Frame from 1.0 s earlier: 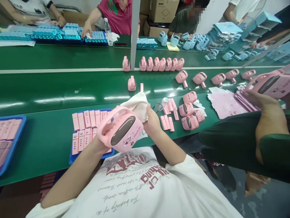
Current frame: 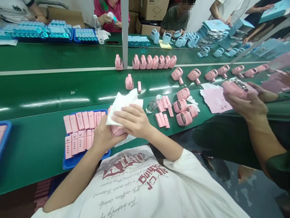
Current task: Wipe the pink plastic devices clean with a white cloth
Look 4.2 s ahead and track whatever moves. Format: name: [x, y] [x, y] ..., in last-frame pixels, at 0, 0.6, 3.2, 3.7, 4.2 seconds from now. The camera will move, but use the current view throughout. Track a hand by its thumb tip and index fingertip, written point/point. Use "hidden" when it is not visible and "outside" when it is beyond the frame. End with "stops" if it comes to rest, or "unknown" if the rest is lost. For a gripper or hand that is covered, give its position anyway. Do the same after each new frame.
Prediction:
white cloth: [123, 105] [134, 111] [160, 117] [135, 106] hidden
pink speaker with handle: [118, 123] [131, 114] [100, 87] [98, 88] [104, 87]
small pink microphone: [159, 120] [159, 120] [157, 116] [125, 92] hidden
left hand: [127, 131]/[117, 116] [132, 125]/[123, 107] [106, 94]/[96, 88] [103, 95]/[92, 92] [115, 119]/[113, 116]
right hand: [122, 122]/[114, 114] [124, 120]/[127, 110] [159, 123]/[160, 121] [127, 101]/[130, 100] unknown

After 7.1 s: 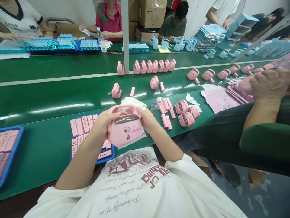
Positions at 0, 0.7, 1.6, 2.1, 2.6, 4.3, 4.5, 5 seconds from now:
white cloth: hidden [139, 98] [131, 102] [127, 105] [133, 112] [171, 133] [149, 126] [148, 125]
pink speaker with handle: [125, 127] [130, 120] [119, 106] [122, 116] [121, 112] [104, 88] [111, 87] [111, 87]
small pink microphone: [164, 121] [164, 121] [164, 121] [164, 121] [164, 121] [174, 117] [143, 107] [94, 90]
left hand: [121, 111]/[124, 111] [130, 130]/[123, 112] [114, 111]/[114, 104] [117, 110]/[128, 115] [118, 113]/[129, 115] [111, 98]/[104, 95] [132, 112]/[133, 108] [98, 92]/[97, 93]

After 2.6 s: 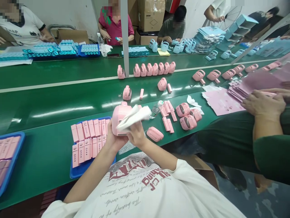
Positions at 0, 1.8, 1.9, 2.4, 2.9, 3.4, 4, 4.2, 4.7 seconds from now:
white cloth: [134, 117] [173, 137] [151, 131] [149, 130] [155, 125] [148, 123] [139, 120] [136, 113] [129, 115]
pink speaker with handle: [121, 119] [105, 93] [111, 93] stops
pink speaker with handle: hidden [131, 109] [131, 109] [131, 109] [131, 109] [124, 111] [127, 129] [132, 129] [127, 131]
small pink microphone: [166, 125] [176, 121] [144, 112] [95, 95] [107, 96] stops
left hand: [119, 119]/[130, 121] [112, 102]/[105, 99] [133, 116]/[133, 113] [99, 97]/[98, 98] unknown
right hand: [125, 133]/[120, 123] [171, 128]/[170, 127] [148, 125]/[146, 121] [151, 120]/[149, 127] [158, 120]/[157, 121] [153, 118]/[150, 119] [131, 146]/[132, 117] [135, 146]/[139, 118] [132, 147]/[134, 119]

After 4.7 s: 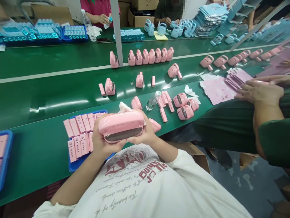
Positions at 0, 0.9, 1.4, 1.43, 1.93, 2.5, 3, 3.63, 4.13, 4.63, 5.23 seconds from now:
white cloth: [124, 108] [141, 110] [129, 119] [129, 119] [129, 116] [148, 116] [125, 133] [116, 131] [121, 122] [116, 131] [131, 106]
pink speaker with handle: [122, 126] [128, 128] [126, 141] [126, 144] [128, 139] [126, 122] [124, 118] [135, 114] [115, 114] [120, 114] [127, 123]
left hand: [127, 138]/[114, 116] [124, 142]/[116, 109] [126, 154]/[126, 124] [126, 156]/[126, 125] [128, 152]/[125, 122] [130, 137]/[118, 117] [126, 134]/[115, 116] [128, 134]/[120, 119] [116, 119]/[119, 110] [110, 113]/[126, 116] [123, 128]/[119, 115]
right hand: [128, 142]/[129, 112] [125, 150]/[147, 119] [132, 156]/[132, 124] [132, 158]/[132, 125] [132, 158]/[134, 120] [146, 126]/[139, 115] [134, 142]/[124, 130] [129, 143]/[115, 140] [128, 141]/[118, 128] [122, 142]/[113, 137] [133, 124]/[129, 108]

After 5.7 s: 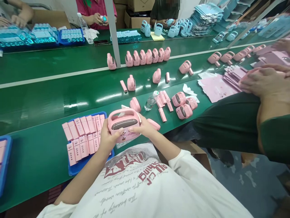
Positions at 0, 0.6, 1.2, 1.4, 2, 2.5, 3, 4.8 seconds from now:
white cloth: [126, 110] [161, 115] [170, 126] [164, 125] [108, 101] [125, 97] [121, 120] [117, 126]
pink speaker with handle: [124, 125] [118, 111] [89, 94] [84, 88] [108, 90] stops
pink speaker with handle: hidden [125, 126] [125, 126] [125, 126] [125, 126] [119, 123] [109, 123] [113, 117]
small pink microphone: [162, 114] [164, 112] [164, 113] [150, 113] [102, 88] [118, 88] stops
left hand: [123, 128]/[116, 117] [114, 118]/[110, 116] [100, 101]/[96, 101] [90, 93]/[89, 95] [109, 122]/[109, 117] [113, 118]/[113, 120] [106, 106]/[106, 110] [122, 136]/[108, 118]
right hand: [128, 131]/[124, 111] [161, 111]/[162, 113] [164, 117]/[164, 117] [154, 121]/[151, 118] [104, 91]/[106, 92] [127, 88]/[125, 90] [121, 124]/[114, 111] [120, 138]/[107, 128]

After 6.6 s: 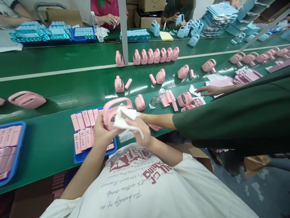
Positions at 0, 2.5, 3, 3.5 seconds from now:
white cloth: [126, 119] [143, 107] [138, 111] [154, 104]
pink speaker with handle: [116, 113] [132, 118] [129, 122] [130, 119]
right hand: [134, 131]/[121, 120] [145, 104]/[141, 106] [141, 127]/[130, 117] [159, 108]/[146, 101]

